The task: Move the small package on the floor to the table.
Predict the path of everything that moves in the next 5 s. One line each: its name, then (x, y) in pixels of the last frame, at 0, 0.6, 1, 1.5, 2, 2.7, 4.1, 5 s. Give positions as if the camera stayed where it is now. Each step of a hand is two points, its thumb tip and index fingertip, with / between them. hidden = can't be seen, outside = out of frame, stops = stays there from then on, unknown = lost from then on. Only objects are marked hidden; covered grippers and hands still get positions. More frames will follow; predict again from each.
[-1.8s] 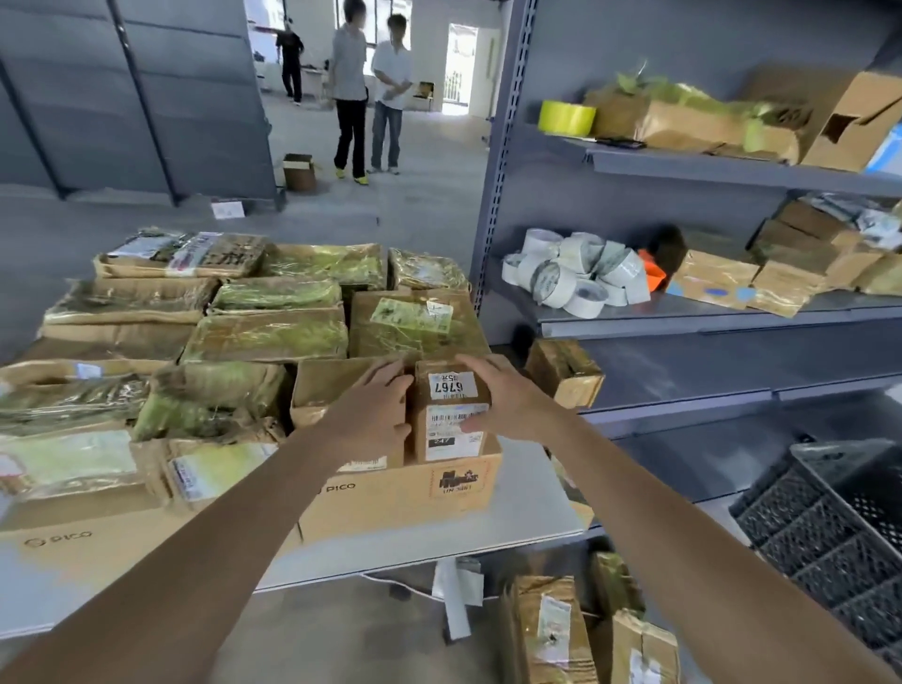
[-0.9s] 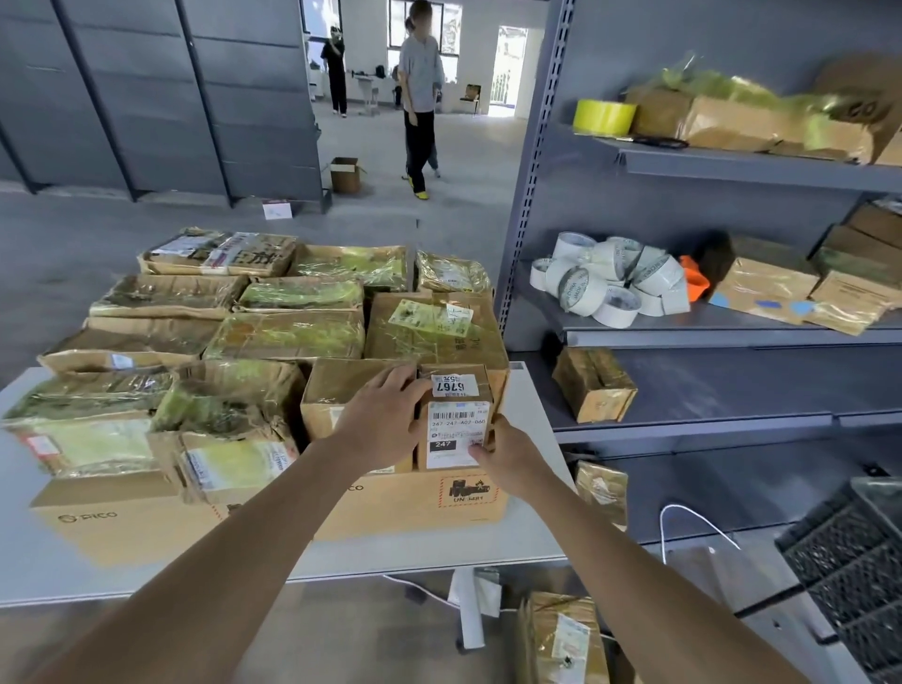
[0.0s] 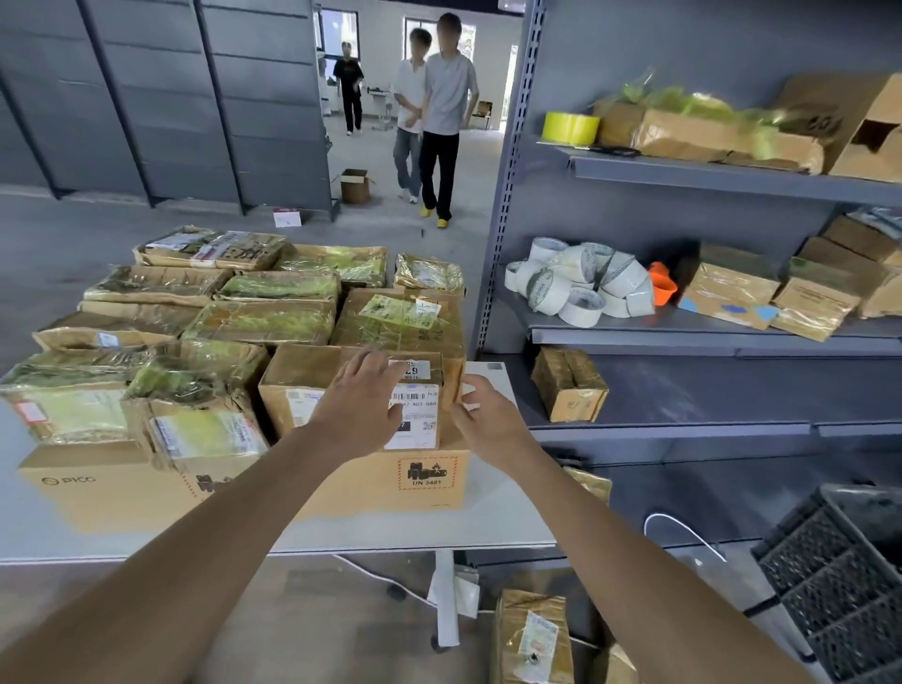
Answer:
small cardboard box labeled 6767: (414, 403) (397, 416) stops
left hand: (398, 398)/(403, 357) (300, 440)/(308, 390) outside outside outside outside outside outside
right hand: (451, 402)/(460, 378) (385, 413)/(390, 379) (26, 552)/(60, 494) outside outside outside outside outside

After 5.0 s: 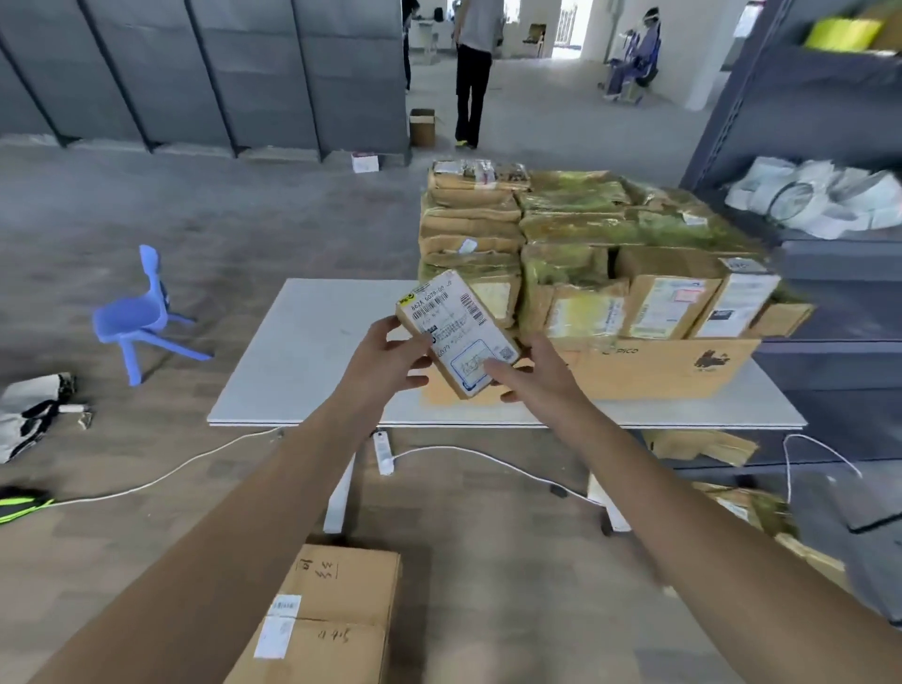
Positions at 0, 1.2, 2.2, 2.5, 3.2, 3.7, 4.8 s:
small flat package with white label: (458, 333) (791, 232) (789, 282) (768, 285) (755, 292) (770, 291) (761, 294)
left hand: (430, 335)/(409, 318) (773, 212)/(782, 180) (754, 288)/(757, 259) (750, 290)/(752, 255) (744, 299)/(747, 247) (691, 312)/(703, 241) (717, 293)/(700, 245)
right hand: (483, 363)/(502, 343) (818, 235)/(838, 202) (791, 281)/(820, 255) (760, 304)/(784, 275) (750, 312)/(756, 288) (756, 299)/(748, 245) (738, 292)/(728, 246)

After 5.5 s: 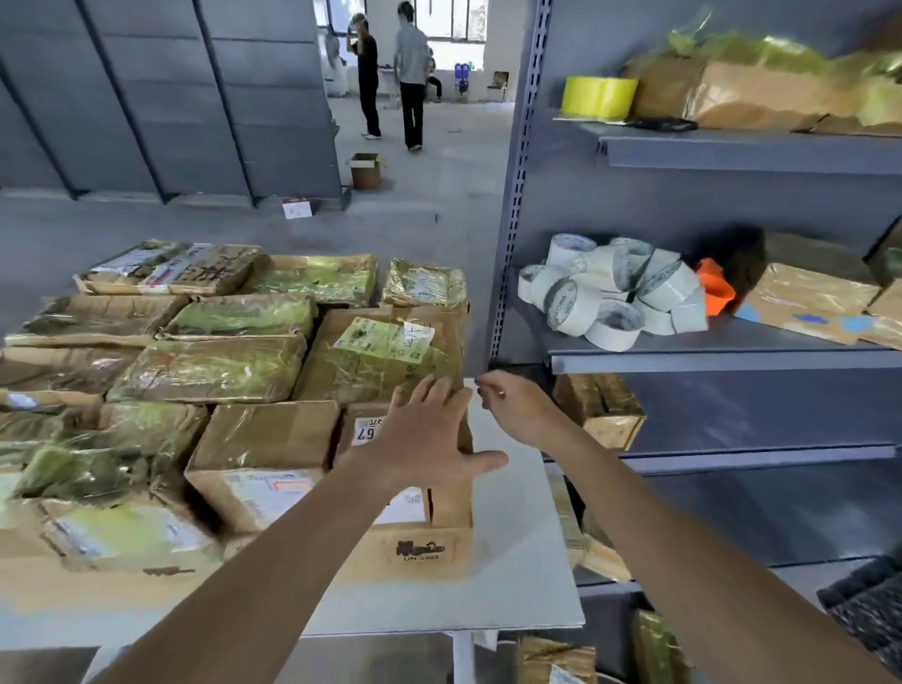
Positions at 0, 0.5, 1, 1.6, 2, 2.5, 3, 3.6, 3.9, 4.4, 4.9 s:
left hand: (502, 458)/(473, 386) (495, 464)/(470, 398) (471, 391)/(452, 349) (474, 388)/(451, 350) (447, 353)/(422, 340) (233, 373)/(228, 347) outside/(7, 420) (45, 520)/(71, 411) outside outside outside
right hand: (483, 385)/(474, 384) (470, 364)/(464, 380) (461, 301)/(469, 307) (454, 296)/(450, 316) (441, 309)/(455, 307) (281, 341)/(303, 314) (40, 434)/(74, 393) (81, 386)/(81, 372) (32, 396)/(50, 374) outside/(13, 374) outside/(22, 377)

